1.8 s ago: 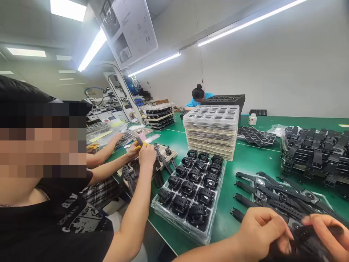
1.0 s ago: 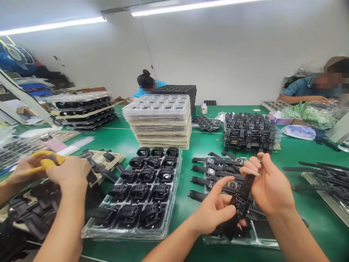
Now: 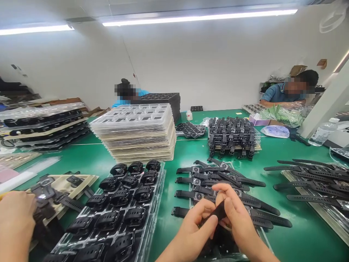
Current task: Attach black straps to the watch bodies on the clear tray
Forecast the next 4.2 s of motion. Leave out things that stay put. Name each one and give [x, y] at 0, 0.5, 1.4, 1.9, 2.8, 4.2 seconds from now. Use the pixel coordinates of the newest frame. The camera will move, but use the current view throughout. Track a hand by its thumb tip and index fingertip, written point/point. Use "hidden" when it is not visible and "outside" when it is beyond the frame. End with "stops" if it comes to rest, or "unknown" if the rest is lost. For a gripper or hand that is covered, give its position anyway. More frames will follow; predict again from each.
black smartwatch with strap: [219, 215] [210, 216] [212, 212] [204, 207] [208, 209] [217, 225]
left hand: [219, 215]/[218, 218] [212, 217]/[214, 205] [213, 216]/[215, 203] [187, 191]/[199, 191] [212, 210]/[216, 199] [217, 213]/[227, 227]
right hand: [224, 196]/[212, 193] [207, 209]/[209, 208] [214, 198]/[218, 202] [220, 194]/[209, 192] [214, 197]/[210, 188] [226, 176]/[228, 174]

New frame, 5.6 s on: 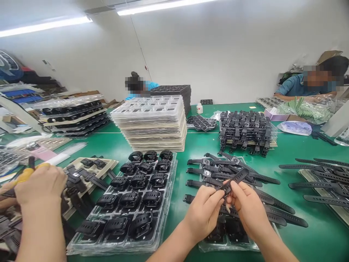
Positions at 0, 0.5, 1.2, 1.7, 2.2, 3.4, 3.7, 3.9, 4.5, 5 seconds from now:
black smartwatch with strap: [226, 191] [211, 198] [223, 195] [226, 195] [226, 192] [218, 195] [222, 195] [225, 195] [225, 194] [221, 197]
left hand: [218, 202]/[227, 194] [208, 187]/[210, 191] [222, 197]/[214, 181] unknown
right hand: [231, 180]/[224, 186] [219, 202]/[211, 186] [222, 194]/[217, 197] [222, 193]/[216, 193] [232, 194]/[222, 184] [225, 192]/[220, 189] [227, 192]/[222, 185] [228, 193]/[224, 189] [229, 191]/[225, 184] [225, 194]/[221, 191]

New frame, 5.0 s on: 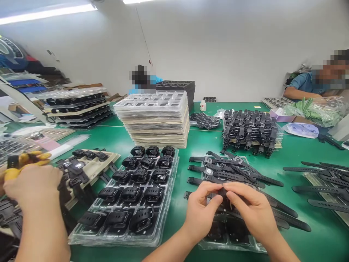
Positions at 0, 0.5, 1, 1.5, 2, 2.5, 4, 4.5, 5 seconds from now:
black smartwatch with strap: [224, 196] [230, 198] [232, 199] [238, 199] [244, 202] [274, 233] [265, 234] stops
black smartwatch with strap: [250, 184] [250, 184] [250, 184] [250, 184] [250, 184] [250, 184] [252, 188] [224, 183] [220, 182]
left hand: [222, 198]/[223, 190] [222, 200]/[227, 197] [221, 199]/[228, 196] [224, 199]/[227, 206] [224, 203]/[232, 206] [220, 195]/[228, 195] [221, 198]/[230, 198] [217, 175]/[230, 176] [213, 171]/[218, 180]
right hand: [227, 194]/[223, 190] [226, 188]/[222, 189] [223, 194]/[224, 190] [223, 194]/[230, 181] [229, 195]/[233, 178] [266, 227]/[268, 230] [282, 188]/[283, 188] [231, 189]/[223, 192] [264, 197]/[252, 185]

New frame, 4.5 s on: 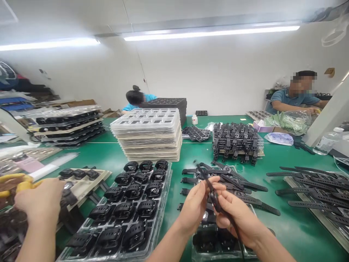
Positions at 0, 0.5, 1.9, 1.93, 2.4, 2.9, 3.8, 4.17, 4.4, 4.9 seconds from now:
black smartwatch with strap: [212, 191] [209, 190] [227, 199] [226, 199] [218, 202] [220, 200] [229, 212] [231, 210] [233, 210] [223, 198]
left hand: [205, 183]/[217, 184] [202, 179]/[207, 189] [224, 214]/[224, 203] [224, 214]/[224, 202] [209, 194]/[217, 192] [223, 207]/[226, 198] [230, 211]/[240, 230] [230, 212]/[240, 231] [231, 213]/[241, 230] [218, 210]/[223, 196]
right hand: [216, 194]/[211, 200] [245, 200]/[237, 191] [231, 190]/[233, 200] [230, 190]/[232, 201] [228, 194]/[224, 200] [226, 192]/[223, 190] [237, 179]/[236, 189] [235, 178]/[234, 186] [235, 177]/[234, 184] [220, 200]/[216, 197]

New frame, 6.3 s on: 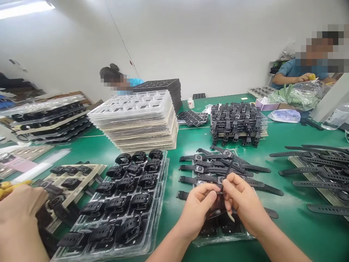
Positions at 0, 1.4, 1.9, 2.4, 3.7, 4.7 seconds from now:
black smartwatch with strap: [220, 198] [213, 203] [223, 196] [223, 197] [220, 195] [223, 195]
left hand: [219, 191]/[220, 193] [208, 194]/[214, 188] [221, 203]/[221, 189] [218, 200]/[220, 191] [217, 199]/[216, 189] [218, 199]/[218, 186]
right hand: [222, 179]/[225, 189] [210, 212]/[205, 192] [224, 190]/[223, 192] [230, 187]/[227, 172] [227, 190]/[220, 191] [225, 189]/[222, 183]

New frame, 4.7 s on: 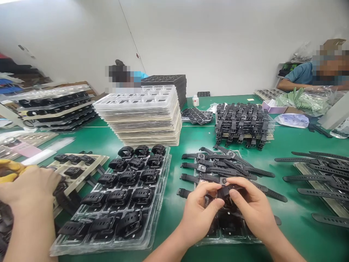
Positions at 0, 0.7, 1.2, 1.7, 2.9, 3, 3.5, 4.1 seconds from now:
black smartwatch with strap: [226, 196] [225, 193] [226, 192] [222, 191] [220, 196] [218, 196] [217, 199] [226, 207]
right hand: [229, 190]/[226, 185] [226, 189]/[222, 188] [229, 195]/[225, 194] [226, 190]/[222, 189] [226, 194]/[224, 191] [224, 194]/[221, 193] [224, 195]/[218, 191] [222, 201]/[222, 197]

